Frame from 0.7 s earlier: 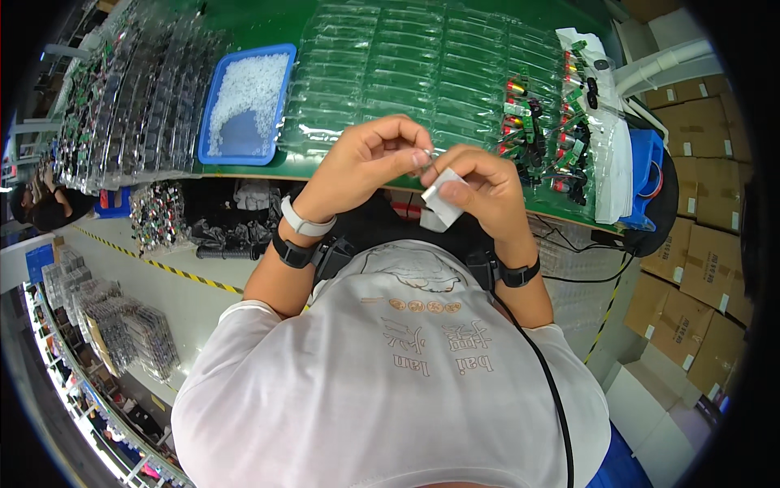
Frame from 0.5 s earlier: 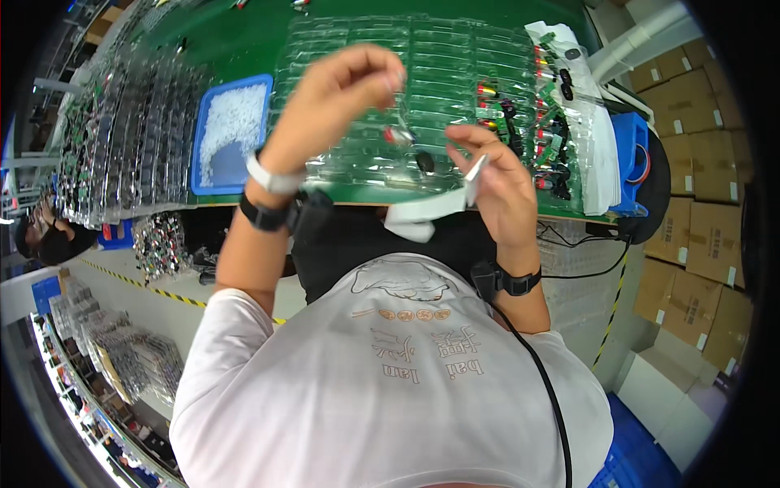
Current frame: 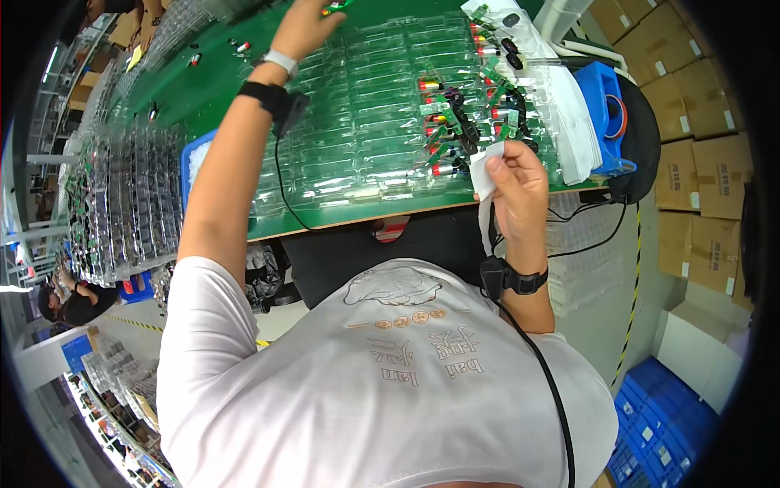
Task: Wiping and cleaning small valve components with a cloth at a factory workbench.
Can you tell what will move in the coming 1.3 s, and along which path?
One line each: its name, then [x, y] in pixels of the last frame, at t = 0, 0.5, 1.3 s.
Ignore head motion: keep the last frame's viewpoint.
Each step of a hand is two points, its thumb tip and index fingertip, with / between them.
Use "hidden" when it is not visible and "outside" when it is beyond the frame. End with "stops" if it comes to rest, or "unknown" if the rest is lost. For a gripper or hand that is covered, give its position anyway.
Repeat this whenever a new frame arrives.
white wiping cloth: [485, 174] [493, 171] [383, 208]
small valve component with black cap: hidden [436, 60] [357, 208]
left hand: [341, 7]/[339, 1] [417, 58]/[418, 51] [361, 164]/[375, 147]
right hand: [496, 157]/[491, 147] [501, 159]/[499, 152] [380, 195]/[377, 186]

